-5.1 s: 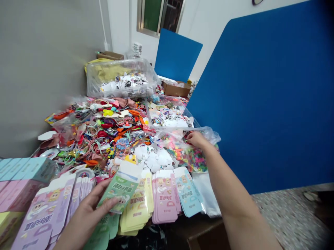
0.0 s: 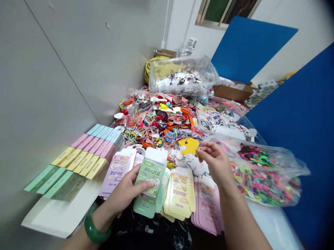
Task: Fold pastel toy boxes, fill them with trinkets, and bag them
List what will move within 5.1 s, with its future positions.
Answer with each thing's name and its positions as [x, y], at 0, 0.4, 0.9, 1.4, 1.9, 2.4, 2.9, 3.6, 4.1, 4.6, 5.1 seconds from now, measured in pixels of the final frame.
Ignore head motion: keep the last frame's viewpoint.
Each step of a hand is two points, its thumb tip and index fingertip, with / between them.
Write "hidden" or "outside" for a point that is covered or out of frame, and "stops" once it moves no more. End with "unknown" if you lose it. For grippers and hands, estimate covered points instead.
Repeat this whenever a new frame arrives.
green toy box: [152, 174] [160, 182] [161, 176] [135, 162] [130, 160] [132, 159] [132, 160] [132, 157] [137, 159] [134, 158] [132, 160]
yellow cutout card: [189, 146] [172, 162] hidden hidden hidden hidden hidden hidden hidden hidden hidden
orange balloon: hidden hidden hidden hidden hidden hidden hidden [171, 137] [161, 160] [161, 162] [172, 155]
left hand: [155, 181]/[154, 168] [164, 189]/[164, 172] [161, 183]/[160, 168] [139, 169]/[137, 159] [134, 165]/[133, 156] [135, 164]/[134, 155] [133, 164]/[132, 155] [132, 155]/[136, 146] [138, 159]/[140, 146] [137, 157]/[136, 146] [134, 158]/[134, 148]
right hand: [197, 148]/[199, 146] [185, 161]/[182, 158] [182, 165]/[176, 163] [176, 157]/[173, 160] [176, 152]/[174, 150] [177, 139]/[175, 139] [167, 131]/[168, 132] [173, 132]/[172, 132] [164, 153]/[163, 155] [164, 153]/[165, 158] [176, 147]/[177, 151]

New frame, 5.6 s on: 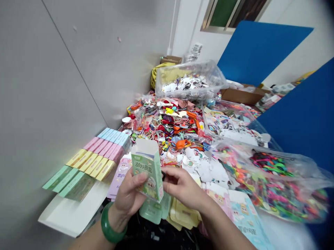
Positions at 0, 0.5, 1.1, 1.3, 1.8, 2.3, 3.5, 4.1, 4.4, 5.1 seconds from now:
green toy box: [147, 172] [166, 181] [169, 186] [165, 184] [163, 187] [161, 185] [167, 181] [167, 180] [168, 180] [69, 195]
black balloon: [178, 169] [203, 182] [188, 176] [176, 179] hidden hidden hidden hidden hidden hidden
left hand: [148, 174]/[152, 162] [169, 190]/[168, 177] [174, 195]/[174, 182] [171, 192]/[174, 182] [169, 190]/[174, 182] [168, 191]/[173, 175] [161, 184]/[165, 180] [163, 182]/[166, 181] [162, 188]/[167, 185] [67, 206]/[67, 197]
right hand: [160, 181]/[156, 174] [211, 184]/[204, 181] [192, 184]/[188, 179] [178, 196]/[169, 187] [177, 193]/[167, 182] [169, 200]/[160, 185] [175, 190]/[172, 183] [176, 185]/[171, 182] [179, 190]/[170, 185] [171, 184]/[171, 177]

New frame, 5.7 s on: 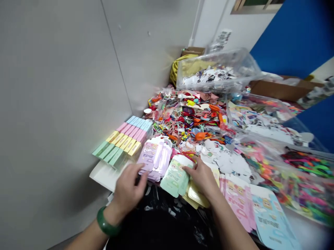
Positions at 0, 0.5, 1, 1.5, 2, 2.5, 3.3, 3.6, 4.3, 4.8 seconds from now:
green toy box: [175, 176] [185, 172] [183, 168] [191, 173] [199, 175] [195, 175] [194, 168] [190, 173] [202, 163] [203, 162]
left hand: [145, 173]/[144, 165] [183, 183]/[182, 159] [185, 167]/[184, 155] [191, 185]/[205, 179] [204, 169]/[192, 147] [200, 166]/[195, 151] [199, 183]/[201, 177] [202, 181]/[201, 177] [195, 168]/[196, 160] [200, 167]/[197, 159]
right hand: [186, 165]/[191, 158] [191, 163]/[193, 158] [199, 158]/[200, 160] [210, 165]/[207, 161] [210, 162]/[208, 155] [205, 164]/[203, 166] [205, 167]/[200, 163] [201, 172]/[196, 161] [248, 126]/[242, 129] [236, 109]/[238, 107]

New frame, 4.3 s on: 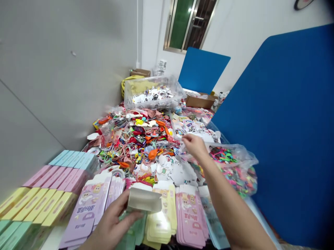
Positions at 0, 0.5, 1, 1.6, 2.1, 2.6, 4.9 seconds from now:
green toy box: [144, 200] [147, 197] [144, 189] [151, 202] [132, 196] [140, 195] [147, 199]
pale printed card: hidden hidden [179, 122] [168, 181] hidden hidden hidden
left hand: [139, 208]/[142, 193] [145, 203]/[146, 188] [142, 192]/[140, 178] [150, 205]/[149, 182] [129, 198]/[128, 182] [138, 198]/[135, 183] [144, 200]/[141, 185]
right hand: [182, 138]/[180, 141] [176, 123]/[177, 121] [179, 121]/[180, 122] [173, 172]/[180, 180] [180, 169]/[182, 172] [160, 160]/[164, 156] [209, 154]/[210, 155]

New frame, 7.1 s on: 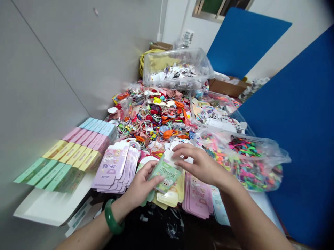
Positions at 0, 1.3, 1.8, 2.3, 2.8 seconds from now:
green toy box: [165, 174] [159, 172] [163, 174] [162, 169] [155, 165]
left hand: [165, 175]/[164, 165] [151, 173]/[157, 162] [157, 180]/[160, 168] [156, 176]/[157, 164] [152, 174]/[154, 162]
right hand: [178, 160]/[174, 160] [163, 177]/[155, 179] [171, 154]/[172, 155] [189, 160]/[195, 157] [159, 170]/[157, 171]

